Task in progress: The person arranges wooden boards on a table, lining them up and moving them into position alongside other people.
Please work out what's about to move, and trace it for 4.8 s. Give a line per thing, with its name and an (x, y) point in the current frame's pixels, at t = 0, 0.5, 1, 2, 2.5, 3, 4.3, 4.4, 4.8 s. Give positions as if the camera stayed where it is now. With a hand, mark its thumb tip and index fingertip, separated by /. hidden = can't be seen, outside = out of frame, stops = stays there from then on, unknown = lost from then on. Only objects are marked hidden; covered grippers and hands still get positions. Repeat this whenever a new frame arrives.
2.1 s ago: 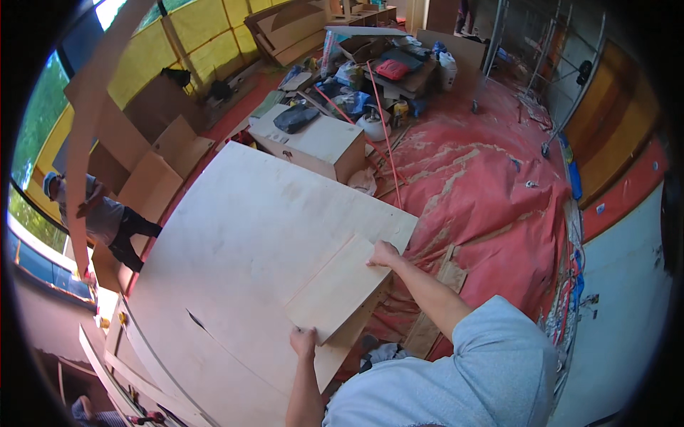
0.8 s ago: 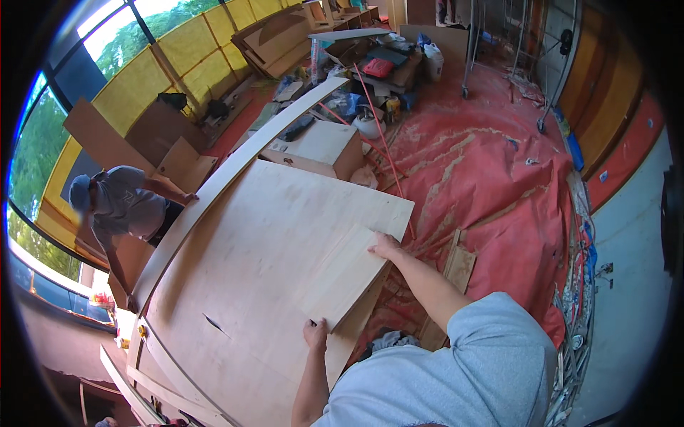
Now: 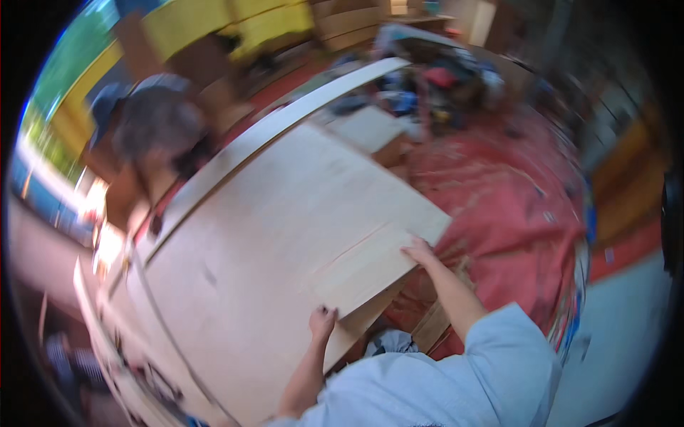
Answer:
stack of short plywood boards: (361, 269) (358, 274) (351, 275) (345, 279) (331, 284) (311, 291) stops
long plywood plank: (251, 141) (251, 141) (251, 141) (251, 141) (251, 141) (251, 141) (204, 239) stops
left hand: (336, 310)/(328, 316) (338, 310)/(332, 311) (331, 323)/(329, 317) (269, 364)/(273, 361) (237, 352)/(241, 350) (176, 296)/(169, 293) (171, 285)/(162, 280) (171, 285)/(162, 281) (162, 272)/(155, 270)
right hand: (400, 249)/(408, 240) (401, 247)/(406, 237) (403, 253)/(416, 240) (384, 267)/(399, 255) (349, 262)/(359, 250) (244, 231)/(242, 222) (213, 213)/(214, 204) stops

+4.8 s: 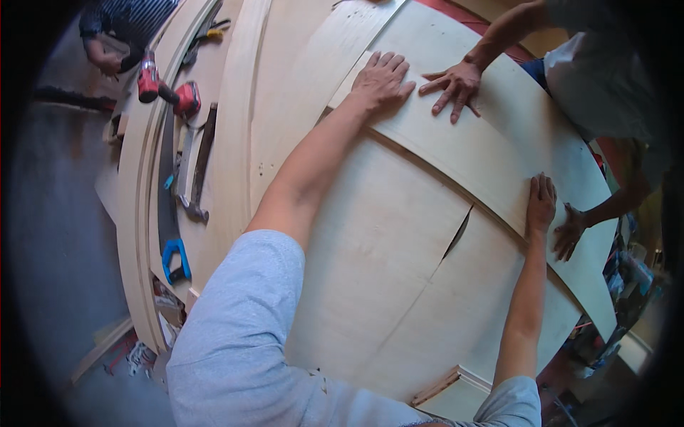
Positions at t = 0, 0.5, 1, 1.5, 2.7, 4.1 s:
long plywood plank: (504, 184) (500, 188) (497, 198) (504, 218) (488, 247) (537, 328)
left hand: (412, 84)/(406, 63) (407, 93)/(398, 72) (401, 102)/(394, 80) (393, 108)/(388, 86) (374, 141)/(368, 114) (323, 223)/(320, 199)
right hand: (534, 181)/(542, 174) (533, 187)/(543, 179) (530, 197)/(539, 188) (525, 206)/(533, 200) (511, 232)/(522, 224) (494, 273)/(509, 267)

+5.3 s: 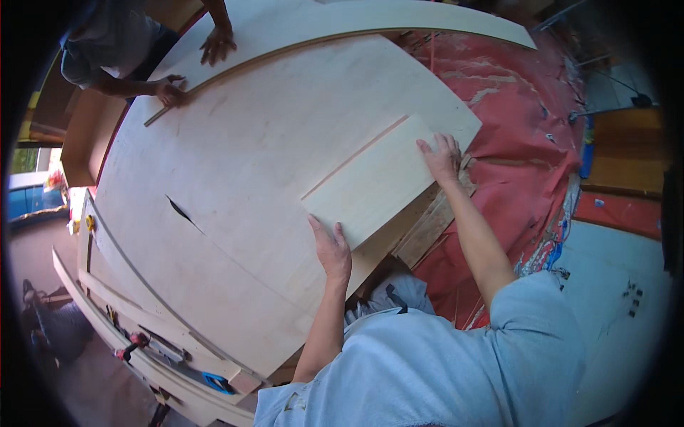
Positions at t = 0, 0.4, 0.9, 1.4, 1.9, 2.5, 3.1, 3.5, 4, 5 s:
stack of short plywood boards: (366, 177) (371, 180) (407, 161) (412, 159) (413, 154) (409, 153) (410, 146) (413, 142) (417, 156) (424, 154)
short plywood board: (372, 184) (377, 179) (408, 162) (414, 155) (415, 151) (412, 150) (413, 144) (414, 142) (419, 155) (427, 153)
left hand: (340, 225)/(308, 215) (348, 228)/(321, 219) (386, 212)/(356, 205) (363, 136)/(341, 135) (379, 116)/(363, 114) (362, 164)/(337, 159) (392, 188)/(359, 184) (399, 186)/(369, 177) (406, 195)/(377, 190) (413, 194)/(382, 185)
right hand: (420, 144)/(437, 136) (423, 143)/(428, 142) (447, 115)/(450, 118) (461, 165)/(461, 173) (462, 179)/(459, 181) (466, 137)/(463, 139) (445, 97)/(443, 99) (452, 97)/(453, 102) (451, 101)/(452, 105) (458, 103)/(457, 106)

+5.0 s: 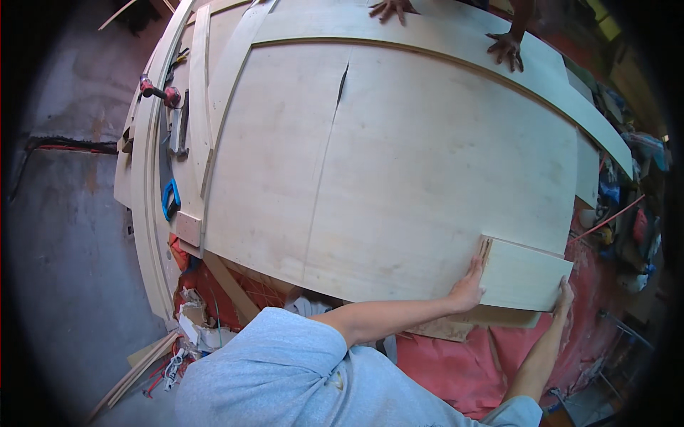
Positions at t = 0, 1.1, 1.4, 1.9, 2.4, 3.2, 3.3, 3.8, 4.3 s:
long plywood plank: (476, 45) (476, 45) (476, 45) (426, 81) (415, 85) (410, 82) (409, 82) (408, 84) (399, 80)
short plywood board: (524, 276) (568, 229) stops
left hand: (484, 288)/(475, 254) (282, 160)/(287, 157) (280, 67)/(280, 62) (303, 37)/(296, 29) (300, 35)/(293, 29) (296, 42)/(286, 39) (295, 43)/(286, 39) (292, 46)/(282, 42) (289, 51)/(279, 46)
right hand: (565, 277)/(560, 277) (410, 234)/(428, 222) (418, 234)/(435, 227) (456, 73)/(469, 65) (471, 62)/(483, 59) (469, 63)/(482, 60) (469, 63)/(481, 60) (467, 67)/(478, 62) (462, 68)/(473, 61)

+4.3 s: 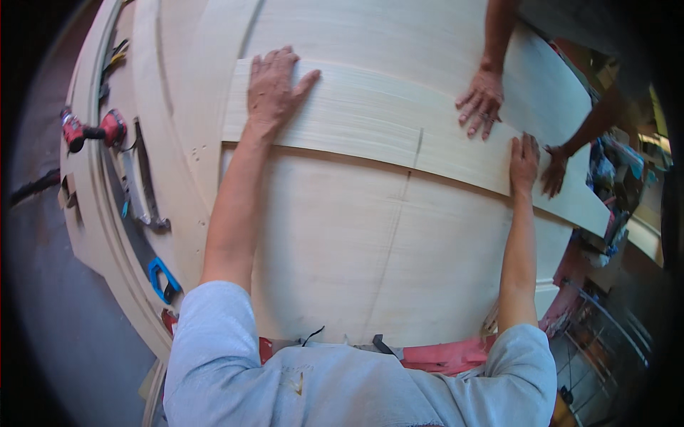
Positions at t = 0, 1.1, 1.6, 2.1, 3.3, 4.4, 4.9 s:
stack of short plywood boards: (541, 299) (541, 299) (541, 299) (541, 299) (541, 299) (525, 296) (527, 296)
long plywood plank: (454, 147) (466, 158) (520, 189) (528, 192) (503, 70) stops
short plywood board: hidden (316, 133) (314, 140) (310, 236) (425, 331) (535, 304) (536, 303)
left hand: (315, 73)/(295, 56) (304, 95)/(283, 81) (297, 105)/(279, 90) (294, 202)/(273, 184) (383, 299)/(376, 281) (491, 300)/(483, 285) (490, 302)/(488, 289)
right hand: (515, 141)/(525, 133) (511, 150)/(522, 141) (506, 163)/(517, 151) (502, 160)/(516, 150) (430, 325)/(449, 319) (543, 291)/(545, 289) (542, 291)/(544, 289)

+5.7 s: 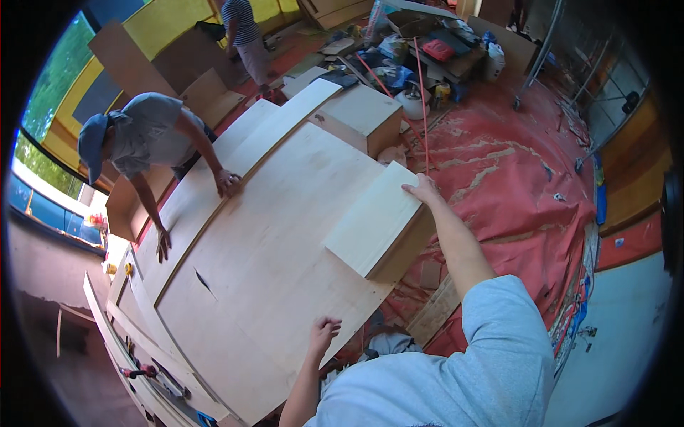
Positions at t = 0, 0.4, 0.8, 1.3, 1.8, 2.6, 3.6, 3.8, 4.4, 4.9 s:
stack of short plywood boards: (376, 223) (379, 227) (357, 236) stops
long plywood plank: (219, 176) (219, 176) (219, 176) (219, 176) (219, 176) (219, 176) (235, 227) (248, 229) (254, 233) (256, 240)
short plywood board: (374, 219) (377, 222) (361, 231) stops
left hand: (333, 322)/(338, 320) (300, 363)/(305, 363) (272, 375)/(279, 378) (266, 375)/(272, 381) (249, 362)/(253, 367) (233, 348)/(235, 357) (192, 289)/(174, 294) (201, 294)/(175, 296) (204, 302)/(177, 302) (208, 307)/(180, 308)
right hand: (404, 187)/(418, 179) (415, 202)/(428, 192) (391, 305)/(402, 301) (348, 302)/(358, 288) (325, 304)/(333, 285) (326, 312)/(335, 292) (232, 239)/(230, 224) (223, 225)/(223, 209) (211, 233)/(213, 220) (214, 238)/(214, 227)

